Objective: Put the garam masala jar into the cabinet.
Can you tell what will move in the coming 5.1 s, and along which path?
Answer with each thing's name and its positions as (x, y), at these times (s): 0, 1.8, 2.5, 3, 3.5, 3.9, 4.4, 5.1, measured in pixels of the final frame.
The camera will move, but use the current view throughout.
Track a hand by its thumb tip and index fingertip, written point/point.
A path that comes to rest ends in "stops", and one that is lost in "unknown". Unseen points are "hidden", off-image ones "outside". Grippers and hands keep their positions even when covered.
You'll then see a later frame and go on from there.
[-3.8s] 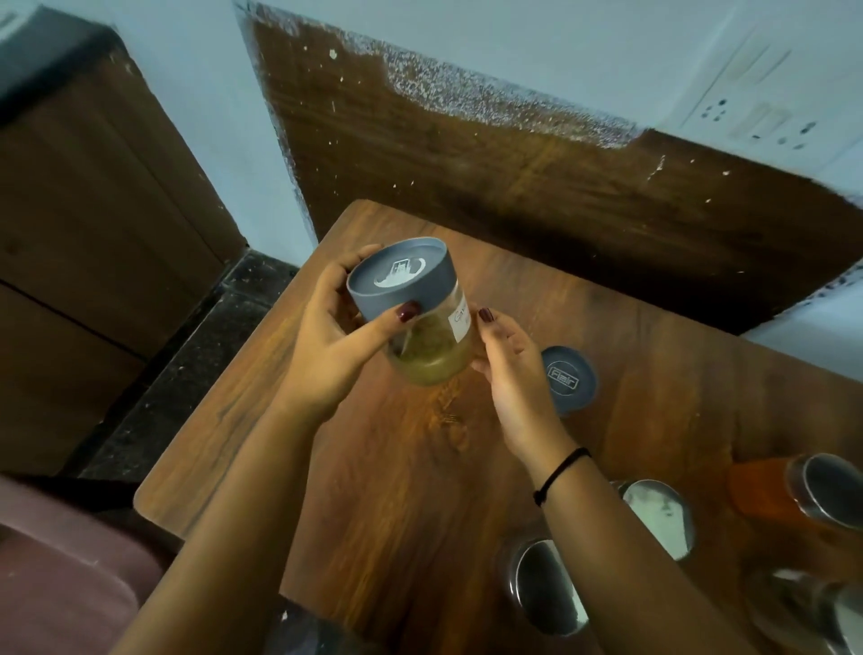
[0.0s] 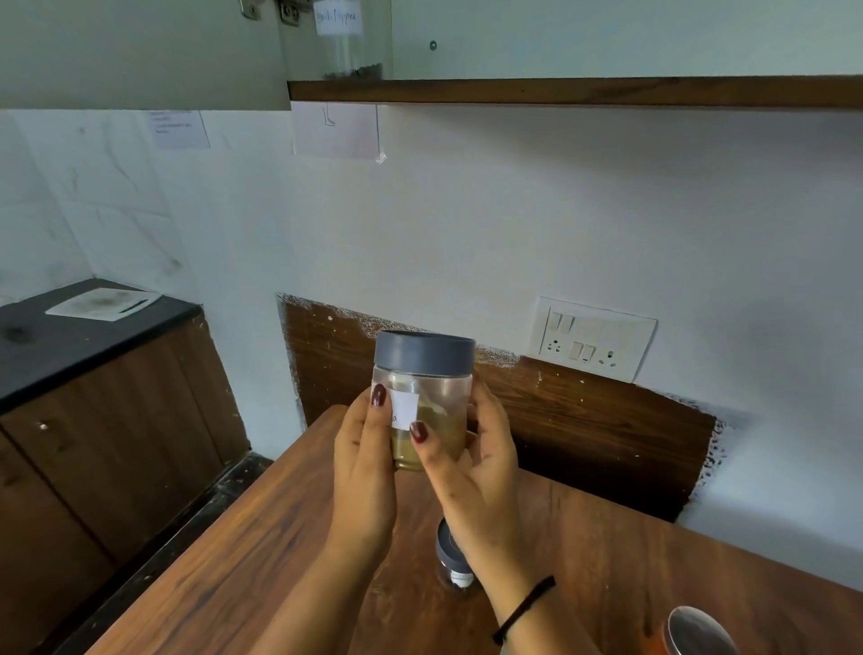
garam masala jar with grey lid: (422, 400) (373, 89) outside (406, 15) stops
left hand: (386, 389)/(400, 372) (333, 141)/(335, 91) (368, 39)/(367, 7) (382, 50)/(381, 36) (382, 58)/(377, 34) (383, 57)/(377, 28) (381, 61)/(378, 41) (377, 58)/(375, 43)

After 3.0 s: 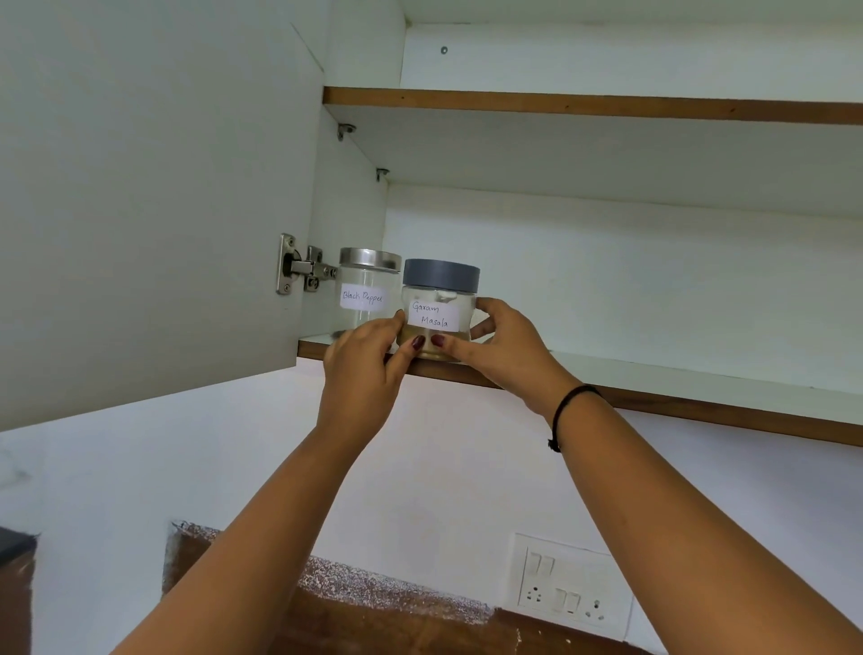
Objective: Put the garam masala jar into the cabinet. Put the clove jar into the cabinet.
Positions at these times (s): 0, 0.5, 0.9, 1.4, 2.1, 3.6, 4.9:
left hand: (414, 335)/(404, 315) (407, 335)/(399, 312) (406, 334)/(399, 306) (405, 338)/(400, 318) (406, 338)/(400, 322) outside outside
right hand: (435, 332)/(468, 294) (439, 338)/(466, 325) (436, 341)/(461, 347) (435, 341)/(461, 338) (450, 340)/(463, 348) outside outside

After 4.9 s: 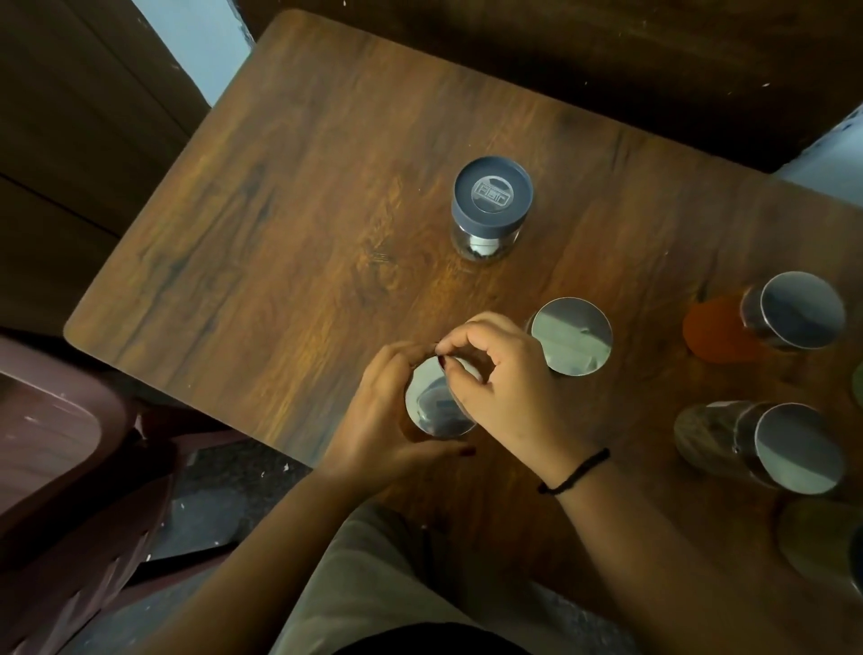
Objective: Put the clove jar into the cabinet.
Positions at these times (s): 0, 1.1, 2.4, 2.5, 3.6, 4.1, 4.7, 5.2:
left hand: (472, 443)/(442, 350) outside unknown
right hand: (444, 358)/(442, 347) (474, 172)/(510, 49) unknown

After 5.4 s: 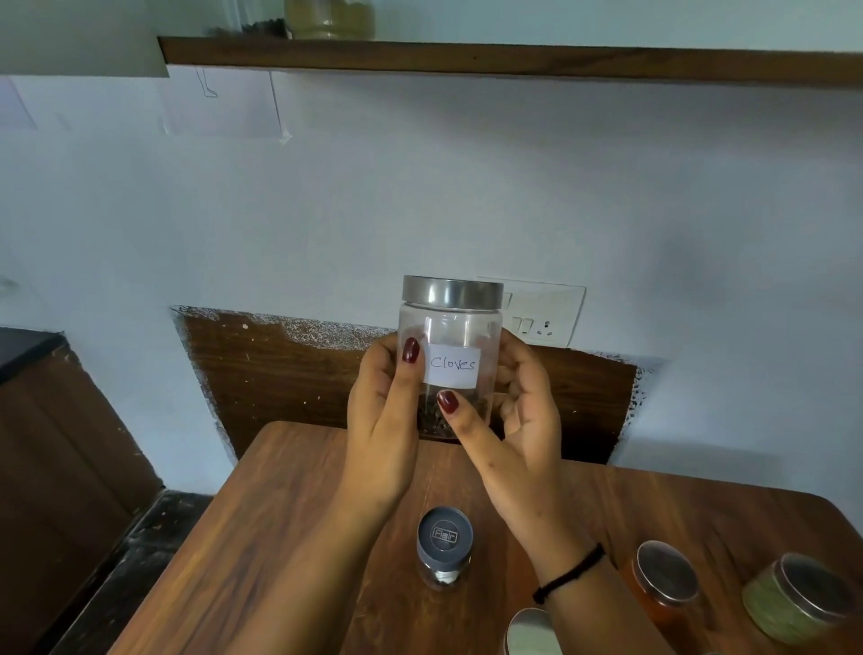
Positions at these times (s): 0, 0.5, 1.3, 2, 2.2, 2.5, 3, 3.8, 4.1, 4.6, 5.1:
cloves jar with steel lid: (449, 358) (476, 309) (478, 116) outside outside outside outside outside stops
left hand: (414, 343)/(432, 348) (455, 334)/(445, 287) (464, 198)/(415, 91) (435, 30)/outside outside outside outside (414, 13)/outside (410, 16)/outside (399, 24)/(400, 10) (397, 19)/outside
right hand: (449, 390)/(491, 324) (469, 351)/(523, 282) (472, 173)/(544, 82) (444, 9)/outside outside outside outside (439, 0)/outside (441, 1)/outside outside (444, 4)/outside

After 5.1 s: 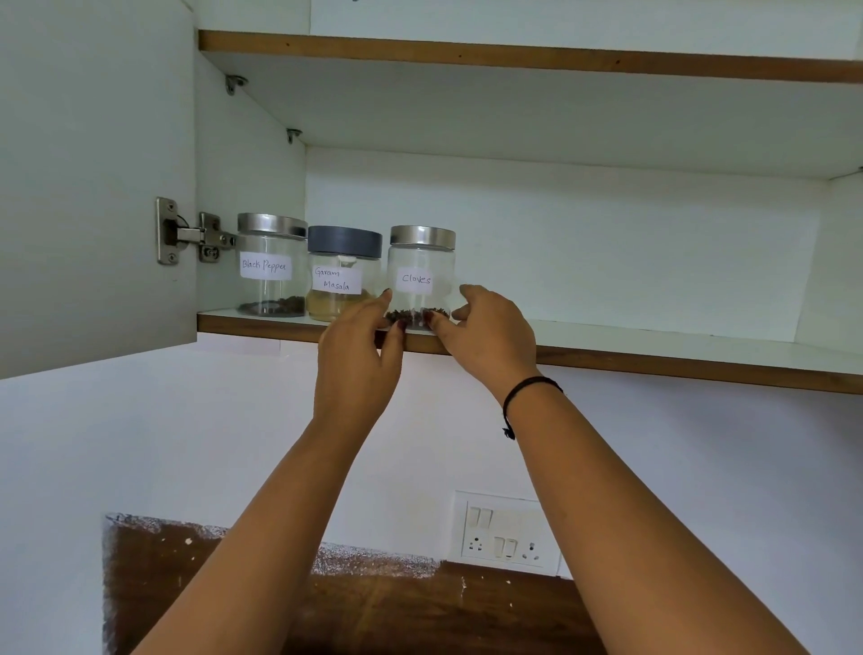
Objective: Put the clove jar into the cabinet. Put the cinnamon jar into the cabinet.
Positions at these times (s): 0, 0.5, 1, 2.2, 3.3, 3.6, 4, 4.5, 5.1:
left hand: (395, 319)/(394, 293) (399, 321)/(420, 298) (431, 444)/(457, 430) outside outside outside outside outside outside
right hand: (432, 308)/(461, 295) (473, 308)/(460, 302) (530, 436)/(496, 454) outside outside outside outside outside outside

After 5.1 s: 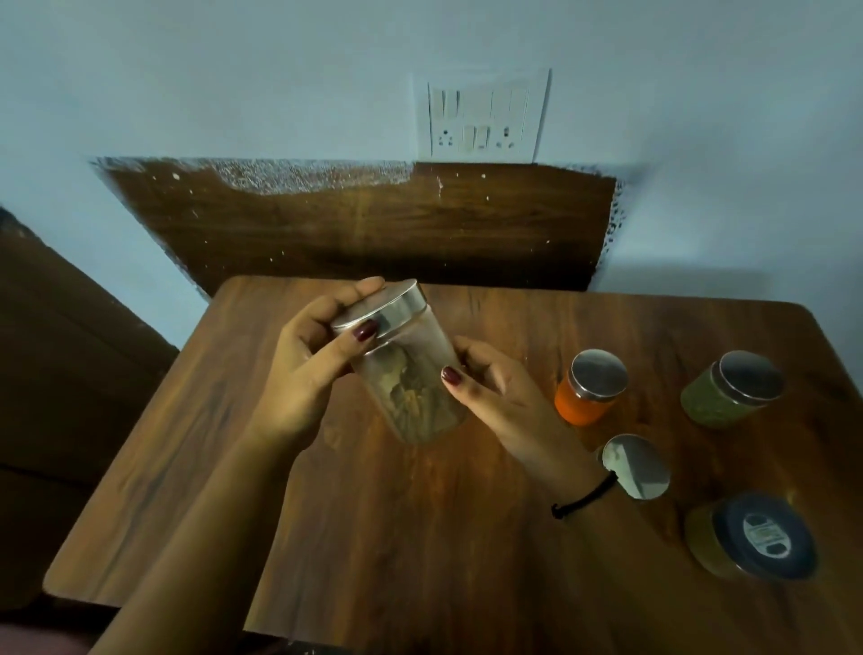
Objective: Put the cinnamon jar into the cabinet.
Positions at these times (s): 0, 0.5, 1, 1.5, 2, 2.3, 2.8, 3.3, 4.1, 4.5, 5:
cinnamon jar with steel lid: (402, 362) (434, 332) (453, 246) (397, 197) (341, 124) (316, 116) (259, 84) (231, 52) outside hidden hidden
left hand: (371, 326)/(377, 293) (345, 241)/(404, 241) (385, 238)/(481, 216) (329, 187)/(426, 181) (249, 109)/(340, 120) (271, 126)/(360, 114) (187, 75)/(281, 56) (139, 40)/(248, 71) outside outside unknown
right hand: (440, 375)/(426, 348) (476, 329)/(437, 311) (537, 229)/(489, 219) (428, 214)/(454, 148) (308, 145)/(384, 89) (262, 96)/(332, 91) (303, 80)/(335, 82) (189, 135)/(281, 63) outside outside unknown

